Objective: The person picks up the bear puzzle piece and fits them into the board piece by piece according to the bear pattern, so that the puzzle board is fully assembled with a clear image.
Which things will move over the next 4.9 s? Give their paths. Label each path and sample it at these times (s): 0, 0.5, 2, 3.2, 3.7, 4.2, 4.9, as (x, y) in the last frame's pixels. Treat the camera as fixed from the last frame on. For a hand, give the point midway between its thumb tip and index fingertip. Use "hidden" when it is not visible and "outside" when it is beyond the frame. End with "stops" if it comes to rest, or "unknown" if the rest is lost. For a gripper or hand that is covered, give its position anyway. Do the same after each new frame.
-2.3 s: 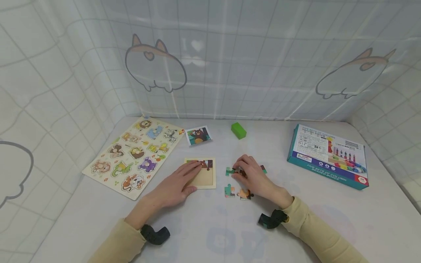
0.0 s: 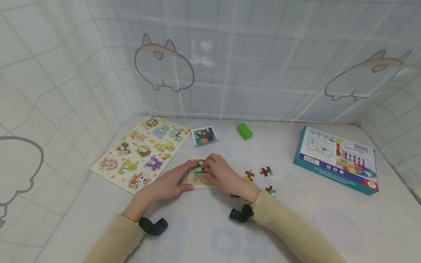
right hand: (196, 174) (193, 174) (196, 172) (203, 165) (204, 166) (226, 166) (246, 172)

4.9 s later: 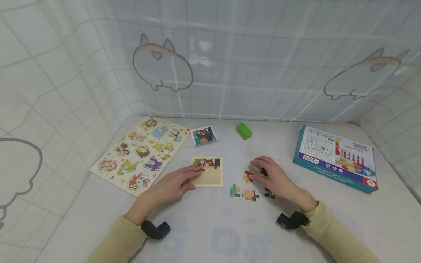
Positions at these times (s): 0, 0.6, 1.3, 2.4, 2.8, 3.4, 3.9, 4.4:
brown and orange center puzzle piece: (249, 176) (249, 176) (249, 174) (250, 174) (249, 172) (234, 170) (222, 169) (210, 167)
right hand: (245, 171) (247, 179) (247, 176) (247, 175) (248, 174) (231, 173) (219, 171) (206, 169)

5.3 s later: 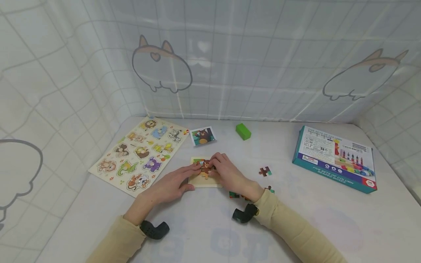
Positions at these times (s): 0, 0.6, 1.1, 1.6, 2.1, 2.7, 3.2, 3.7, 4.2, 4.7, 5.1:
right hand: (203, 172) (203, 172) (202, 171) (203, 171) (202, 171) (203, 172) (202, 172) (214, 174) (237, 173) (253, 175) (261, 173)

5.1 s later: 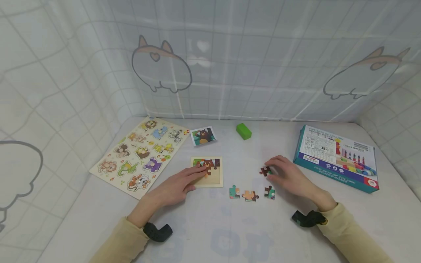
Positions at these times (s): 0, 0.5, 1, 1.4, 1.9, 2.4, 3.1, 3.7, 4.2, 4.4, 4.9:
dark brown and teal edge puzzle piece: (266, 171) (265, 172) (264, 171) (264, 171) (264, 171) (264, 171) (253, 166) (228, 167) (216, 168) stops
right hand: (262, 173) (263, 173) (263, 174) (264, 174) (264, 174) (263, 173) (252, 169) (226, 170) (212, 171) stops

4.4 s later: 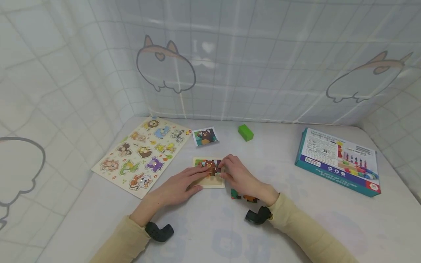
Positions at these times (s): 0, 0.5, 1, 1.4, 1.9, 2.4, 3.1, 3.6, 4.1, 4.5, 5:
right hand: (214, 173) (214, 173) (214, 173) (213, 173) (214, 174) (213, 174) (213, 174) (213, 174) (224, 180) (232, 185) (233, 196)

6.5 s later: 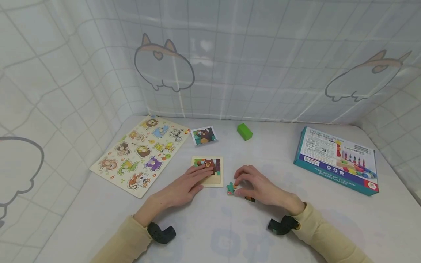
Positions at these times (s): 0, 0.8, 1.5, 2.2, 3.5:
teal and peach corner puzzle piece: (232, 188) (231, 188) (231, 187) (207, 177) (199, 176)
left hand: (202, 181) (201, 180) (191, 178) (193, 177) (192, 182)
right hand: (230, 192) (230, 191) (229, 190) (204, 180) (196, 180)

